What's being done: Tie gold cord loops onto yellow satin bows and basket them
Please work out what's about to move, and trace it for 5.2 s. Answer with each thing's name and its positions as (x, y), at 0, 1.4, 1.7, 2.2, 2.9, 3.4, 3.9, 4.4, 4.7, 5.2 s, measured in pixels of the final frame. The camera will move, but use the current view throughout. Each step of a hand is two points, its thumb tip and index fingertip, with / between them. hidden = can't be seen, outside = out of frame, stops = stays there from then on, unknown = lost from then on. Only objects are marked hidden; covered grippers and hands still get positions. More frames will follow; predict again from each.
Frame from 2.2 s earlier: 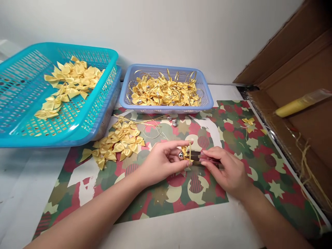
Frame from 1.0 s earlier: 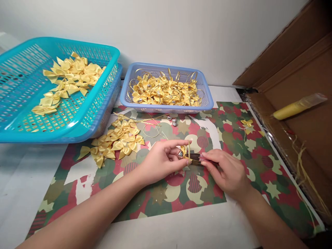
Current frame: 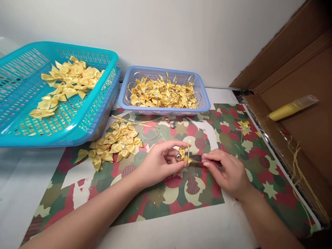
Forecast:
pink thread snips: (204, 161) (204, 164) (204, 165) (203, 164) (212, 149) (215, 150) (210, 152) (210, 150) (215, 154) (215, 154)
yellow satin bow with bell and gold loop: (183, 156) (184, 162) (184, 162) (183, 161) (184, 158) (176, 131) hidden hidden hidden hidden
left hand: (188, 163)/(189, 149) (185, 166)/(172, 166) (186, 165)/(170, 163) (186, 165)/(170, 163) (186, 163)/(175, 159) (175, 132)/(179, 125) (159, 86)/(165, 86) (149, 150)/(153, 148) (143, 163)/(146, 161) (143, 169)/(147, 168)
right hand: (207, 162)/(203, 159) (205, 167)/(200, 163) (205, 167)/(201, 164) (204, 165)/(200, 164) (213, 152)/(208, 148) (212, 148)/(208, 147) (206, 151)/(203, 148) (206, 147)/(204, 142) (169, 145)/(170, 144) (172, 147)/(174, 150)

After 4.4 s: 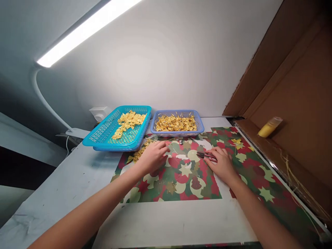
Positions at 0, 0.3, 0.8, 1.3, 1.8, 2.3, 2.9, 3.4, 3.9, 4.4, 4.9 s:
thin gold cord: hidden hidden hidden hidden (166, 147) (172, 160) (172, 164) (172, 164) (174, 167) (174, 169) (172, 169)
left hand: (167, 155)/(169, 154) (163, 163)/(165, 163) (163, 167)/(165, 167) (163, 167)/(165, 167) (168, 159)/(169, 151) (168, 160)/(165, 171) (168, 163)/(164, 174) (167, 159)/(162, 171) (175, 166)/(176, 172) (176, 168)/(175, 176) (173, 165)/(171, 173)
right hand: (205, 157)/(205, 154) (179, 155)/(180, 154) (181, 156)/(183, 159) (171, 147)/(174, 149) (166, 143)/(171, 147) (178, 159)/(178, 157) (175, 164)/(176, 169) (176, 165)/(176, 169) (177, 166)/(175, 171) (176, 166)/(174, 169) (174, 169)/(177, 174)

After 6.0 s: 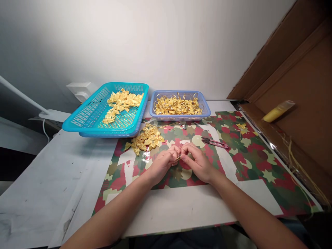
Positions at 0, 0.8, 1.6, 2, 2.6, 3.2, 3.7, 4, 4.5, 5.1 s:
thin gold cord: (178, 158) (178, 157) (177, 154) (178, 154) (174, 153) (173, 151) (175, 149) (186, 150) (184, 151) (180, 153)
left hand: (176, 159)/(170, 163) (177, 158)/(169, 162) (170, 146)/(173, 143) (172, 146)/(172, 145) (176, 146)/(175, 145) (169, 143)/(169, 143) (169, 143)/(170, 142) (185, 155)/(186, 155) (187, 155)/(186, 160) (182, 147)/(183, 150)
right hand: (181, 153)/(184, 160) (183, 157)/(183, 159) (184, 156)/(185, 161) (184, 157)/(189, 163) (172, 157)/(173, 162) (176, 160)/(178, 165) (178, 152)/(180, 157) (185, 143)/(185, 148) (183, 146)/(184, 150) (177, 154)/(180, 161)

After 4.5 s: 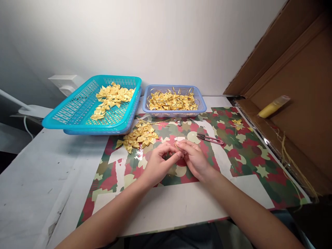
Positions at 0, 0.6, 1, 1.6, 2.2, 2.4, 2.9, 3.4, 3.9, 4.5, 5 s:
thin gold cord: (178, 148) (173, 150) (170, 149) (178, 150) (174, 150) (173, 151) (172, 150) (176, 151) (175, 150) (173, 155) (173, 155)
left hand: (181, 153)/(180, 158) (176, 145)/(177, 147) (172, 140)/(171, 148) (183, 153)/(183, 154) (176, 144)/(178, 147) (175, 143)/(177, 147) (172, 142)/(174, 147) (180, 152)/(179, 158) (177, 149)/(179, 149) (175, 144)/(176, 148) (174, 143)/(175, 148)
right hand: (177, 143)/(178, 148) (171, 152)/(173, 158) (170, 154)/(174, 161) (178, 145)/(178, 149) (175, 148)/(176, 153) (172, 149)/(175, 156) (172, 150)/(175, 156) (177, 146)/(179, 151) (176, 147)/(178, 153) (171, 153)/(175, 158) (171, 154)/(175, 159)

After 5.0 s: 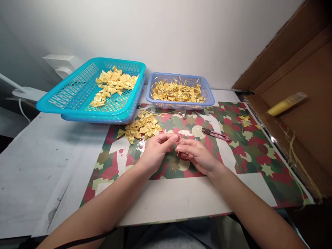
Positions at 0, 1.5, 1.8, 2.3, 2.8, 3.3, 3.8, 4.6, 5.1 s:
thin gold cord: (178, 149) (177, 146) (176, 144) (173, 144) (170, 145) (166, 141) (180, 163) (196, 155) (178, 164)
left hand: (180, 135)/(179, 141) (181, 137)/(181, 143) (178, 134)/(177, 140) (173, 129)/(171, 133) (169, 128)/(167, 130) (169, 129)/(167, 130) (188, 185)/(186, 189) (177, 168)/(178, 168) (155, 132)/(153, 132)
right hand: (176, 147)/(180, 153) (176, 150)/(180, 154) (179, 151)/(184, 155) (179, 150)/(183, 154) (182, 151)/(180, 155) (171, 157)/(171, 152) (178, 144)/(167, 153) (207, 122)/(199, 122) (190, 132)/(190, 137)

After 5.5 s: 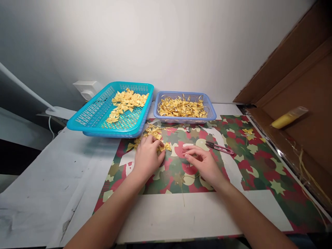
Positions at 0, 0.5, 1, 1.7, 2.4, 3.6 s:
yellow satin bow: (160, 146) (179, 158) (182, 157) (179, 154) (182, 156) (182, 159)
left hand: (163, 149)/(163, 149) (179, 157)/(174, 160) (183, 158)/(177, 156) (185, 161)/(181, 153) (183, 159)/(183, 146) (184, 162)/(184, 150)
right hand: (184, 154)/(183, 158) (183, 156)/(180, 158) (190, 154)/(185, 156) (192, 150)/(189, 153) (185, 160)/(182, 161) (188, 161)/(180, 160)

